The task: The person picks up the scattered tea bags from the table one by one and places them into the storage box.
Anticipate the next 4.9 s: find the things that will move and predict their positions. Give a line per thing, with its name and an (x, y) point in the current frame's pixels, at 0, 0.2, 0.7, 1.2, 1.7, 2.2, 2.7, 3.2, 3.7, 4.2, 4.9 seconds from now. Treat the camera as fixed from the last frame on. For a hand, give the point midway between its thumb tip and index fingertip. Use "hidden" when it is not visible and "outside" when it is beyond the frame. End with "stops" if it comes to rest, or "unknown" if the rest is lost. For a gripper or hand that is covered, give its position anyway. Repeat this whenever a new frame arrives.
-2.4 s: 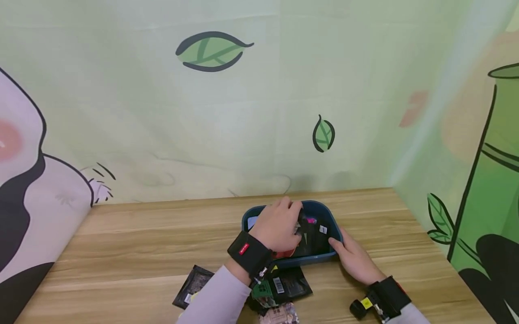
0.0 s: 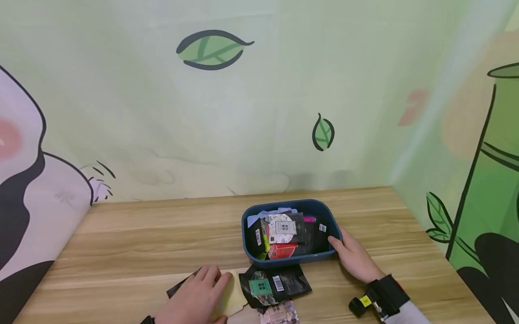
pale yellow tea bag: (231, 295) (230, 292) (250, 247) (297, 210) (302, 211) (285, 219) stops
black tea bag: (178, 286) (178, 286) (178, 286) (178, 286) (178, 286) (178, 286) (178, 286) (199, 289) (196, 289) (198, 290) (232, 243)
left hand: (230, 286) (226, 282) (243, 241) (284, 208) (291, 208) (286, 211) (242, 230) (212, 273) (205, 278) (204, 281) (233, 238)

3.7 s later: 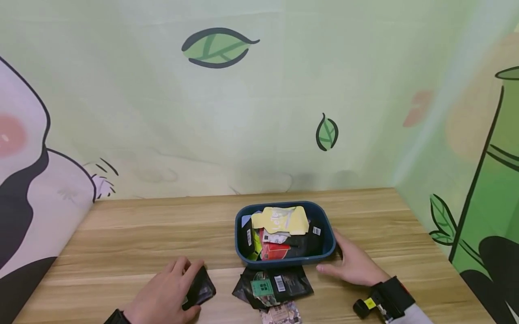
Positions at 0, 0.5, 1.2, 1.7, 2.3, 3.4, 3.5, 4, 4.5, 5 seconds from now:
black tea bag: (200, 288) (201, 289) (235, 243) (283, 215) (302, 211) (309, 215) stops
left hand: (207, 277) (206, 280) (235, 237) (279, 212) (298, 208) (259, 272) (257, 282) (262, 318) outside outside

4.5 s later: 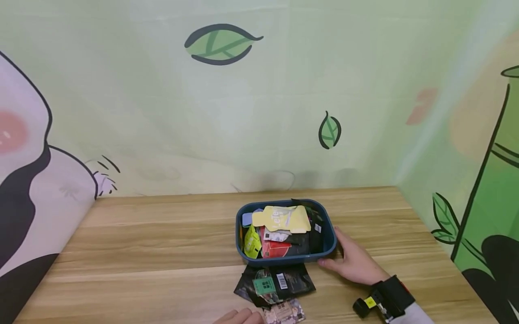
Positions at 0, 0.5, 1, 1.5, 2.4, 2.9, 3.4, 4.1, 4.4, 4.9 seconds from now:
black tea bag with green label: hidden hidden (272, 310) (275, 241) (273, 223) stops
black tea bag with green label: (264, 286) (264, 286) (264, 286) (264, 286) (264, 286) (264, 286) (270, 290) (270, 296) (275, 297) (280, 256)
left hand: outside outside (272, 306) (270, 234) (273, 234) (278, 290) (270, 287) (269, 289) (272, 291) (275, 258)

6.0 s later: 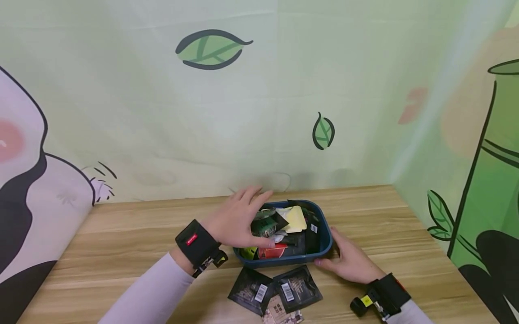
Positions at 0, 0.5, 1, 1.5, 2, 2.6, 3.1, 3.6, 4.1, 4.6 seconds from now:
black tea bag with red label: (298, 288) (298, 288) (298, 288) (306, 289) (301, 305) (306, 303) (319, 247) (316, 233) stops
black tea bag with barcode: (251, 291) (251, 291) (251, 291) (251, 291) (251, 291) (251, 291) hidden hidden hidden (254, 277)
left hand: (269, 212) (278, 248) (295, 296) (301, 295) (299, 299) (295, 292) (304, 241) (309, 220) (300, 241) (276, 290)

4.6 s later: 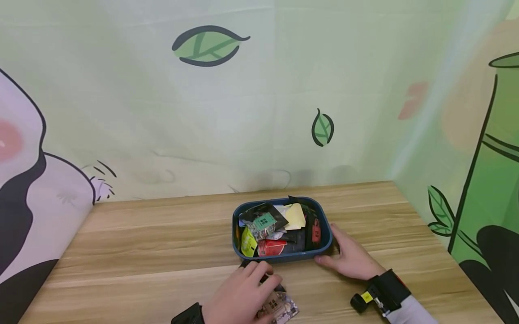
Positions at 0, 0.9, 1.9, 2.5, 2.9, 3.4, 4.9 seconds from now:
black tea bag with barcode: (253, 274) (251, 306) (272, 267) (293, 222) (287, 219) stops
left hand: (276, 287) (250, 296) (265, 256) (285, 216) (294, 221) (291, 269) (275, 319)

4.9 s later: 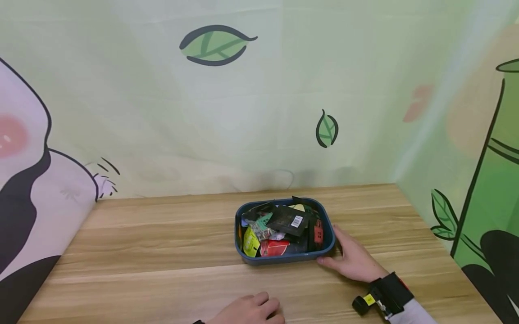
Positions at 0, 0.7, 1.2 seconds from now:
pink patterned tea bag: hidden (281, 296) (294, 229)
left hand: (277, 319) (275, 288) (281, 227)

